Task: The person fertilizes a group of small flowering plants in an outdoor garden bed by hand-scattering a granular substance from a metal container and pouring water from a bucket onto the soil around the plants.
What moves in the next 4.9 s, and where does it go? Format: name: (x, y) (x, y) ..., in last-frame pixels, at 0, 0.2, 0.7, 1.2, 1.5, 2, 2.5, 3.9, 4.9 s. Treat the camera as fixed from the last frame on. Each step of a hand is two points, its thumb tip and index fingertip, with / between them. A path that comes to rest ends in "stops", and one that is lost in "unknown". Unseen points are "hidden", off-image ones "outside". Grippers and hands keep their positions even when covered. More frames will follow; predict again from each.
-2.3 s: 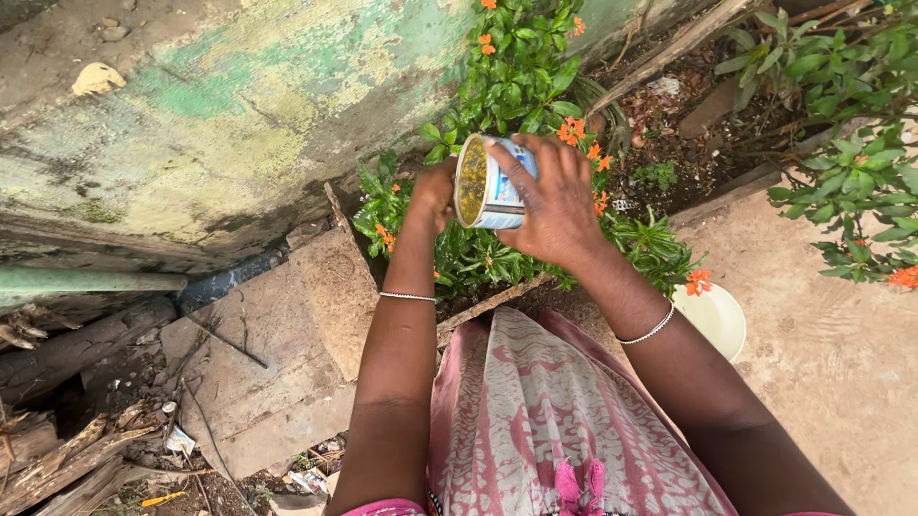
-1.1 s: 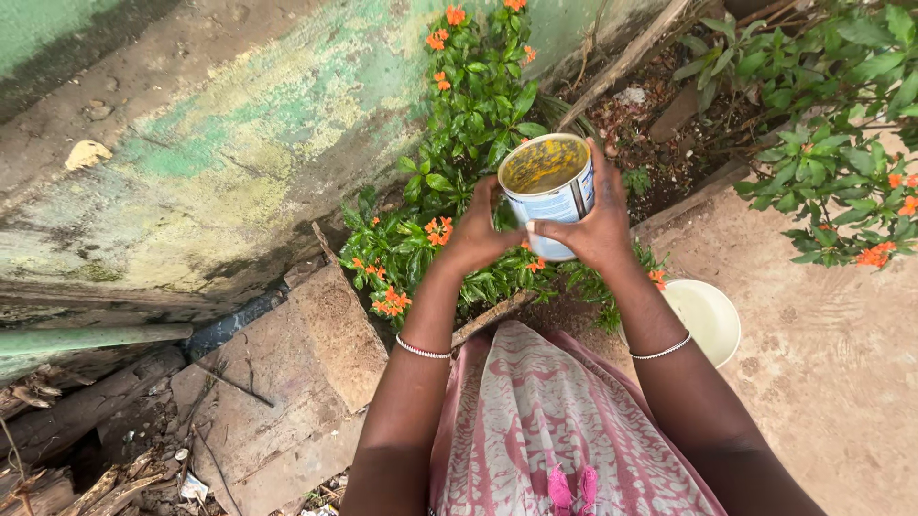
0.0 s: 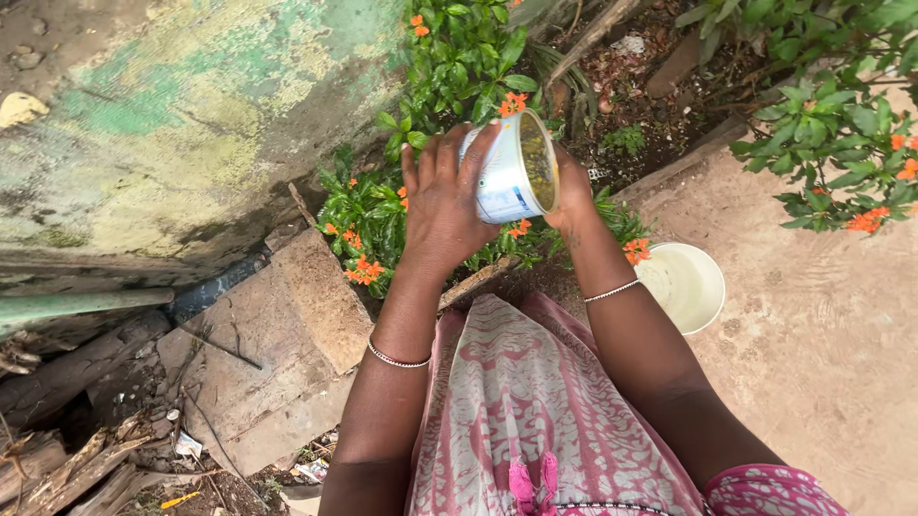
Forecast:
blue and white metal can: (506, 169) (503, 167) (519, 179) (512, 167) (507, 169) (558, 184) (566, 188) (641, 196) (605, 187)
left hand: (492, 228)/(493, 125) (492, 227)/(484, 120) (500, 240)/(511, 131) (496, 230)/(485, 117) (491, 231)/(477, 119) (528, 234)/(567, 135) (532, 241)/(580, 145) (598, 243)/(665, 153) (564, 233)/(620, 142)
right hand: (549, 144)/(526, 140) (533, 136)/(517, 136) (574, 143)/(569, 154) (563, 123)/(567, 150) (559, 164)/(586, 162) (599, 155)/(575, 157) (632, 152)/(622, 179) (678, 192)/(660, 202) (652, 178)/(640, 196)

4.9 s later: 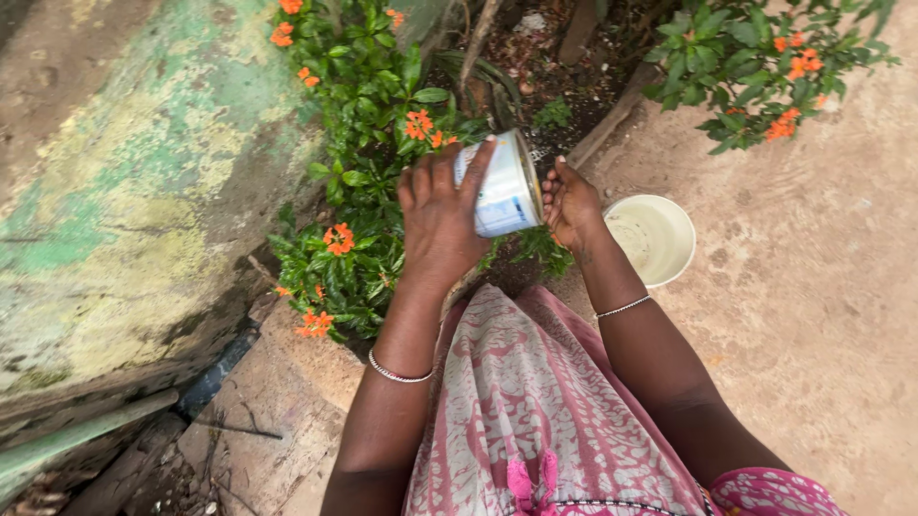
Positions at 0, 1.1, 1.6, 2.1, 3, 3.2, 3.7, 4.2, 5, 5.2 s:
blue and white metal can: (496, 185) (409, 199) (387, 187) (345, 211) (337, 217) (312, 234) (323, 261) (267, 289) (318, 243) (304, 238)
left hand: (480, 237)/(488, 141) (415, 253)/(378, 162) (408, 245)/(345, 153) (374, 265)/(288, 187) (367, 269)/(287, 192) (346, 288)/(254, 218) (342, 293)/(290, 225) (318, 335)/(206, 283) (332, 288)/(281, 211) (342, 291)/(252, 219)
right hand: (559, 155)/(554, 176) (483, 124)/(495, 147) (435, 122)/(417, 132) (400, 72)/(422, 89) (395, 178)/(382, 187) (380, 219)/(378, 216) (377, 185)/(379, 203) (320, 229)/(323, 251) (365, 185)/(353, 194) (350, 134)/(342, 148)

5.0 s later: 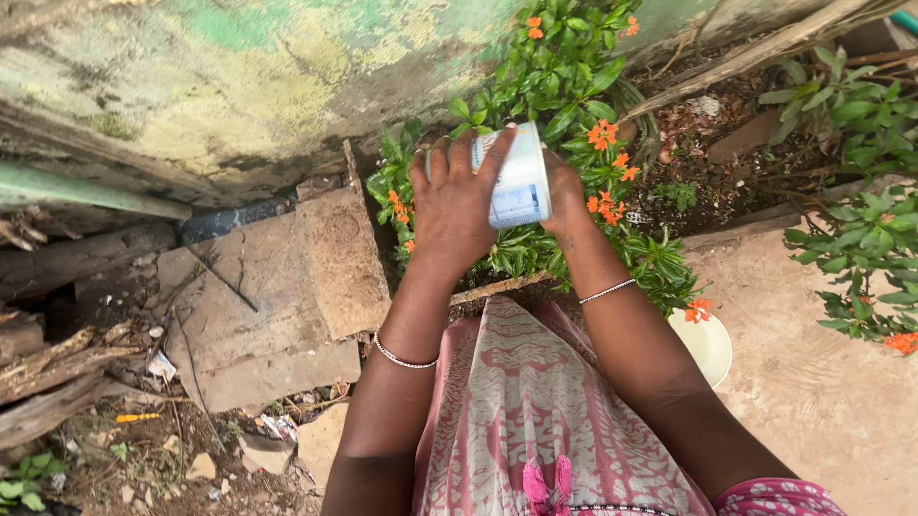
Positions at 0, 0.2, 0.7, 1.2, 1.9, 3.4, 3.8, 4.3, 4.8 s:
blue and white metal can: (506, 176) (505, 165) (506, 158) (568, 187) (570, 170) (665, 178) (628, 189) (656, 188) (645, 186)
left hand: (479, 221)/(507, 128) (489, 231)/(487, 117) (490, 229)/(475, 109) (535, 242)/(567, 141) (542, 228)/(554, 120) (587, 175)/(597, 130) (561, 135)/(577, 137) (572, 148)/(585, 146) (559, 149)/(577, 152)
right hand: (543, 151)/(526, 150) (580, 101)/(562, 107) (679, 36)/(697, 51) (677, 137)/(663, 158) (627, 150)/(644, 163) (623, 224)/(730, 133) (598, 240)/(651, 143) (628, 217)/(660, 147) (622, 210)/(630, 153)

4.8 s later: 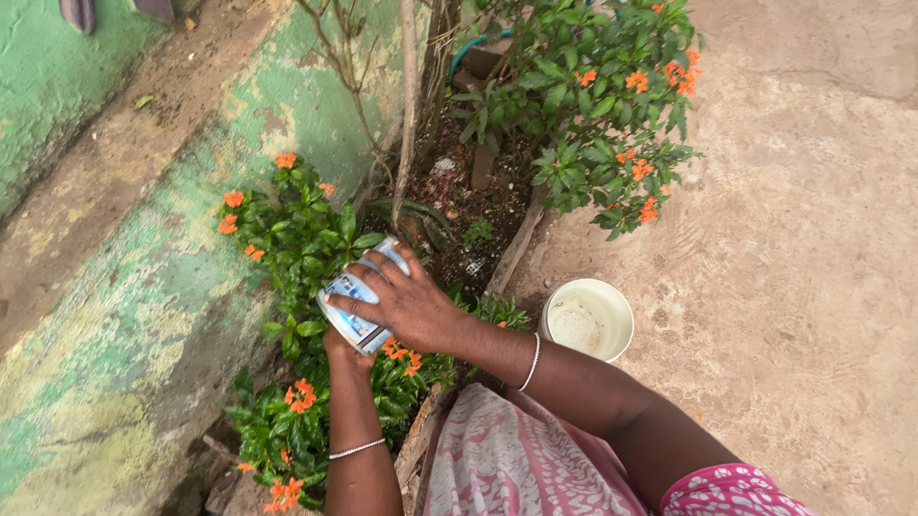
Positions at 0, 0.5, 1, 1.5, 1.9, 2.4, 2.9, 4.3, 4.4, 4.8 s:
blue and white metal can: (366, 298) (367, 289) (338, 304) (302, 305) (304, 293) (302, 305) (274, 334) (319, 298) (340, 275) (388, 265)
left hand: (338, 306)/(354, 293) (325, 321)/(324, 343) (325, 335)/(322, 344) (239, 347)/(257, 363) (148, 387)/(174, 394) (184, 390)/(203, 411) (252, 364)/(268, 375) (308, 323)/(323, 328) (313, 311)/(325, 331) (333, 284)/(339, 307)
right hand: (378, 320)/(327, 299) (391, 328)/(353, 260) (373, 335)/(308, 299) (335, 333)/(282, 282) (337, 324)/(287, 268) (338, 335)/(275, 287) (316, 365)/(235, 333) (348, 330)/(301, 279) (370, 313)/(336, 244) (414, 303)/(394, 230)

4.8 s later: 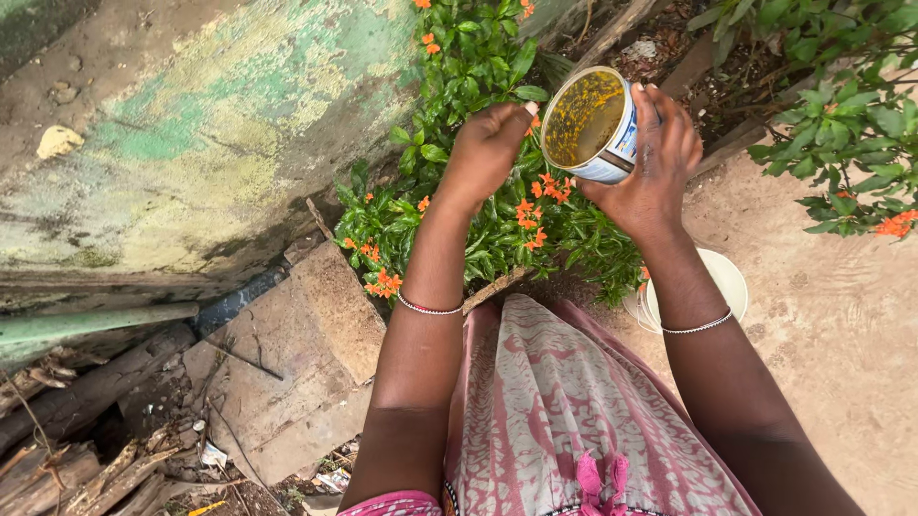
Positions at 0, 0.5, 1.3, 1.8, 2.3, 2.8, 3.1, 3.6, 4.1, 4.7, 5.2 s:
blue and white metal can: (592, 126) (597, 141) (512, 207) (527, 166) (543, 160) (480, 153) (454, 159) (530, 192) (490, 173) (536, 207) (512, 166)
left hand: (529, 113)/(519, 142) (527, 178)/(518, 143) (527, 248)/(488, 149) (532, 235)/(512, 112) (528, 197)/(559, 102) (501, 221)/(467, 96) (477, 228)/(429, 104) (526, 224)/(544, 140) (501, 229)/(496, 119) (530, 228)/(569, 157) (521, 223)/(505, 116)
right hand: (584, 182)/(638, 88) (569, 188)/(654, 92) (610, 146)/(593, 151) (546, 130)/(532, 133) (565, 132)/(532, 130) (534, 84)/(555, 92) (529, 49)/(551, 37) (563, 146)/(539, 154) (571, 126)/(554, 136) (563, 179)/(537, 179) (557, 103)/(555, 109)

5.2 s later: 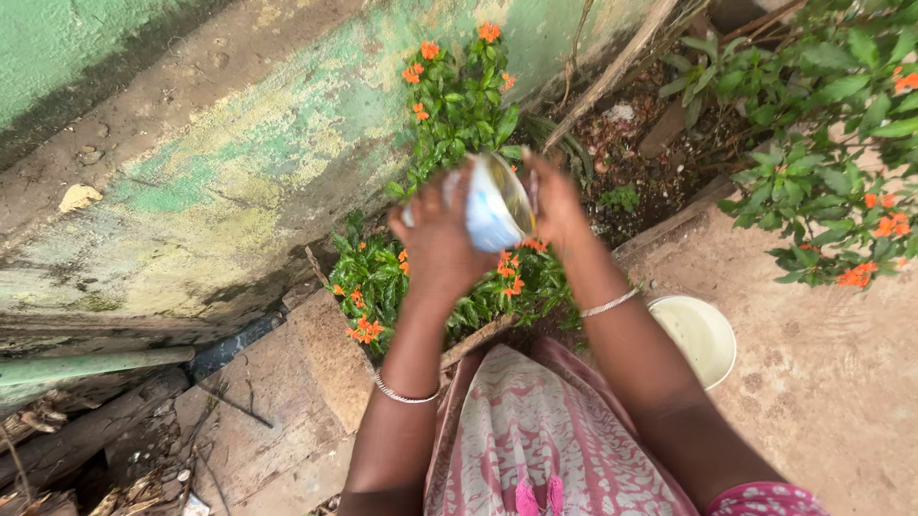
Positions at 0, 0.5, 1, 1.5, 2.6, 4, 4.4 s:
blue and white metal can: (478, 205) (431, 202) (478, 216) (515, 226) (535, 247) (745, 335) (813, 286)
left hand: (489, 257)/(468, 162) (447, 260)/(393, 159) (478, 259)/(494, 178) (510, 259)/(549, 193) (550, 262)/(487, 197) (760, 328)/(706, 256) (825, 273)/(764, 213)
right hand: (526, 153)/(525, 158) (490, 68)/(484, 55) (537, 186)/(538, 191) (529, 207)/(515, 208) (559, 276)/(580, 235) (766, 366)/(805, 305) (829, 307)/(877, 257)

